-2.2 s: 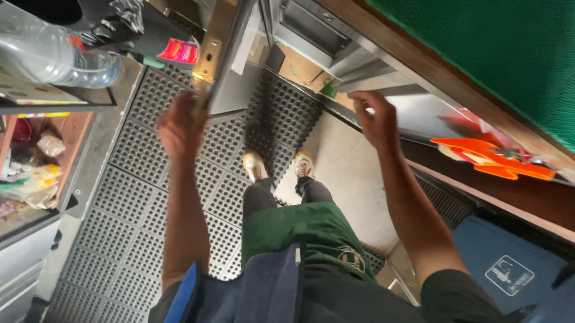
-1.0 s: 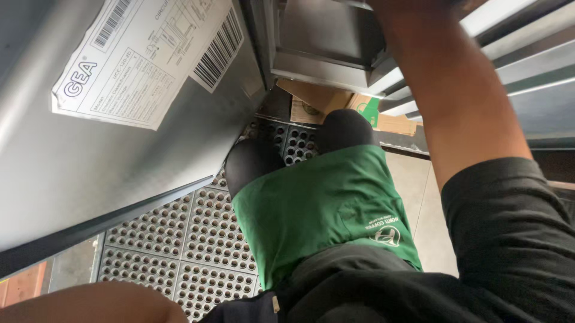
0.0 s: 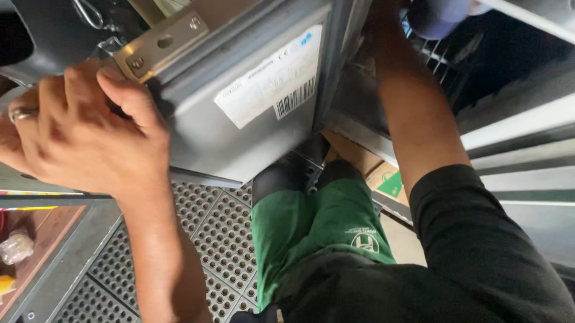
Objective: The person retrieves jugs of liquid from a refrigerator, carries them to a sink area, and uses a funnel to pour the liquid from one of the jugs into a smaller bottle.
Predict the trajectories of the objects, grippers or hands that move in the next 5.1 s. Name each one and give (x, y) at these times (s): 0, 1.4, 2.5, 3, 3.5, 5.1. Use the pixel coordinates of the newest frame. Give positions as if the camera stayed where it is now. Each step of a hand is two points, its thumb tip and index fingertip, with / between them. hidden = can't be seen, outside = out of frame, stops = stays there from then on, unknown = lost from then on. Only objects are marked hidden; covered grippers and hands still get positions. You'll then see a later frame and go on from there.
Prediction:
stainless steel refrigerator door: (238, 103) (215, 115) (215, 115) (215, 115) hidden hidden
white plastic jug: hidden (396, 40) (419, 232) (409, 247) (415, 250) (415, 250)
left hand: (96, 90)/(97, 85) (346, 136)/(351, 113) (387, 196)/(404, 186) unknown

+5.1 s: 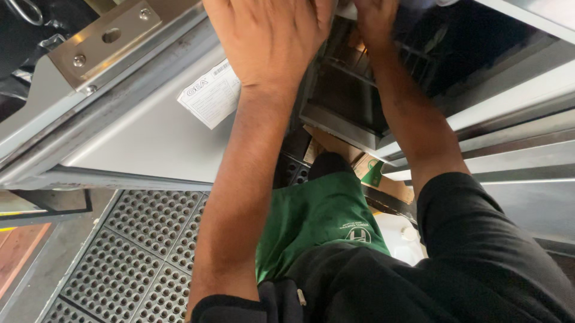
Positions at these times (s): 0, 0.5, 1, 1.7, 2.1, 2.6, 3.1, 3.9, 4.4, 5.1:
stainless steel refrigerator door: hidden hidden (166, 116) (260, 134) (267, 135) (274, 136) (339, 133) (353, 109) stops
white plastic jug: (399, 237) (399, 237) (399, 237) (399, 237) (399, 237) (399, 237) (399, 237) (406, 265) outside hidden
white plastic jug with red label: (349, 9) (377, 61) (411, 150) (412, 300) (410, 276) (416, 276) outside outside outside hidden
right hand: outside (396, 74)/(400, 73) (448, 193)/(444, 190) (402, 321)/(405, 311) (400, 298)/(403, 287) (411, 303)/(406, 295) outside outside outside unknown

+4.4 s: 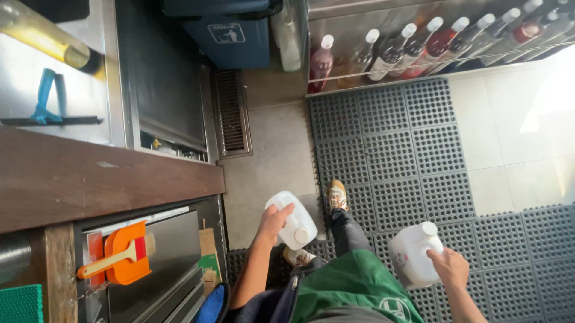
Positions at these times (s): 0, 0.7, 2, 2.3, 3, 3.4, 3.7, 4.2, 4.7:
white plastic jug: (292, 220) outside outside outside hidden hidden hidden hidden hidden
white plastic jug with red label: (417, 255) outside outside outside outside hidden hidden hidden hidden
left hand: (292, 206)/(290, 209) outside outside outside (66, 53)/(55, 51) outside outside outside outside
right hand: (425, 247)/(437, 247) outside outside outside outside outside outside outside outside

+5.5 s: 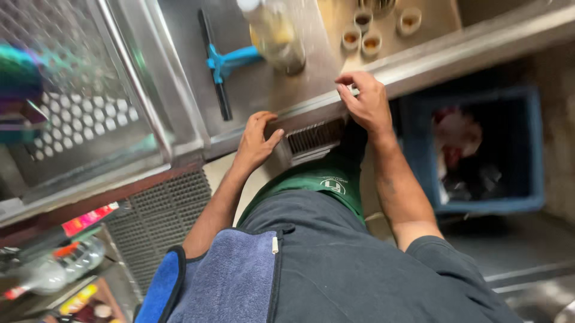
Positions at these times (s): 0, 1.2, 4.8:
steel sliding cabinet door: hidden (307, 126) (304, 162)
left hand: (281, 133)/(274, 116) (244, 177)/(250, 177) unknown
right hand: (340, 86)/(341, 79) (269, 133)/(269, 131) (292, 155)/(300, 153)

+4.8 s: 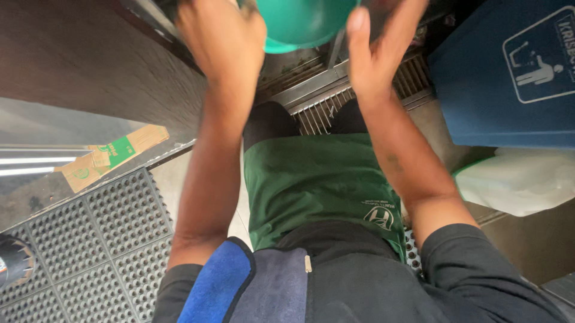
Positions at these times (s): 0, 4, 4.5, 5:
steel sliding cabinet door: (395, 27) (344, 27) outside outside
green plastic funnel: hidden (320, 142) (316, 144) (304, 144)
right hand: (354, 10)/outside (248, 5)/(255, 15) (194, 26)/(193, 14) (235, 70)/(234, 58)

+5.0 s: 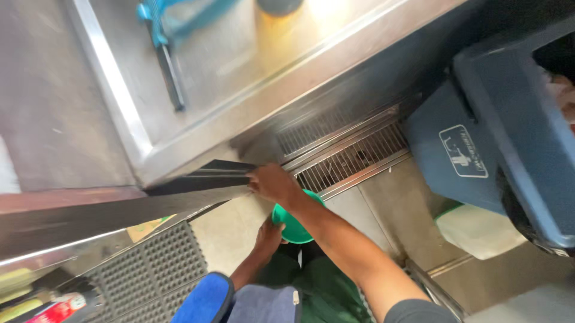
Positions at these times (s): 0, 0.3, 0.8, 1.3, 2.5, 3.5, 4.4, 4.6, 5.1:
steel sliding cabinet door: (328, 121) (342, 103) (342, 103) hidden hidden hidden hidden hidden hidden
green plastic funnel: (296, 220) (306, 246) (336, 269) outside hidden hidden outside hidden hidden
left hand: (283, 222)/(280, 212) (279, 238)/(283, 242) (252, 212)/(258, 203) outside outside outside (66, 24)/(135, 61) unknown
right hand: (249, 186)/(248, 176) (294, 214)/(297, 189) (424, 236)/(394, 175) outside unknown

